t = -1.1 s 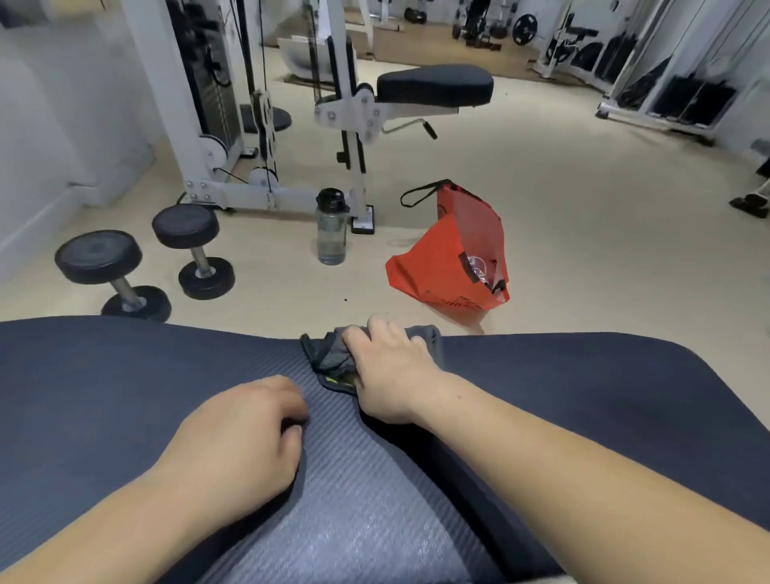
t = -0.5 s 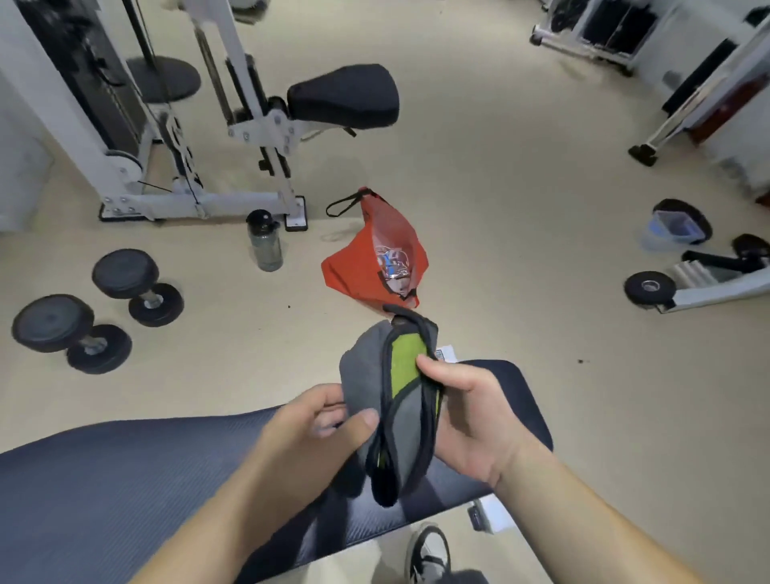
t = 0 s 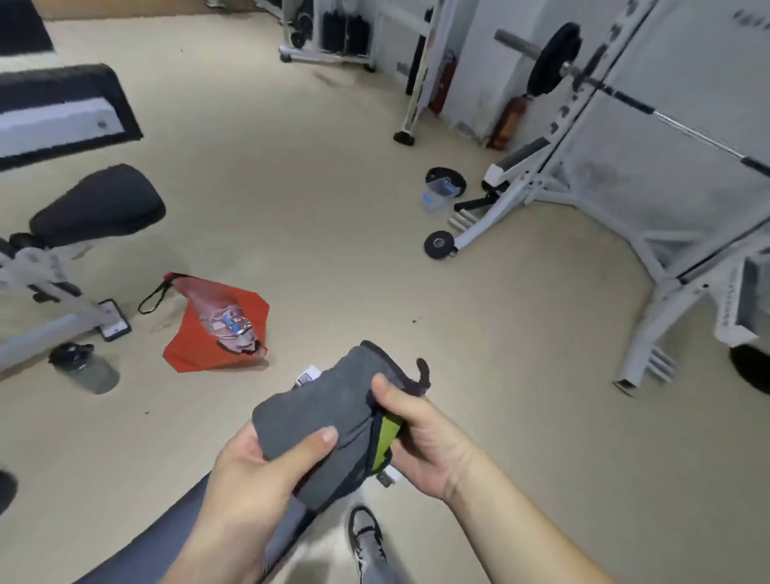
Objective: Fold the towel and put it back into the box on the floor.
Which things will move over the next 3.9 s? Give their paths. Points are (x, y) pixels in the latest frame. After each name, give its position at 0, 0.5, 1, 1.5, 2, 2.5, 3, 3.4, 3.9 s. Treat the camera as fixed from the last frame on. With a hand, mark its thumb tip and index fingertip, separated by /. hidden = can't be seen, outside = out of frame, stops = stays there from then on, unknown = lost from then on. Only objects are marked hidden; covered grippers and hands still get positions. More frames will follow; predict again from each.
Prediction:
gray towel with green lining: (337, 421) (543, 450) (614, 355) (573, 325) (588, 231) (501, 150) (469, 81) (470, 59) (455, 97)
left hand: (333, 444)/(323, 406) (591, 431)/(569, 399) (625, 334)/(605, 322) (553, 315)/(562, 295) (572, 216)/(573, 210) (486, 145)/(482, 149) (455, 76)/(457, 74) (454, 66)/(444, 65) (448, 93)/(447, 95)
right hand: (361, 381)/(338, 384) (560, 407)/(534, 398) (626, 334)/(601, 333) (592, 303)/(577, 308) (603, 209)/(592, 217) (512, 127)/(505, 136) (477, 72)/(475, 78) (474, 54)/(469, 54) (463, 96)/(462, 98)

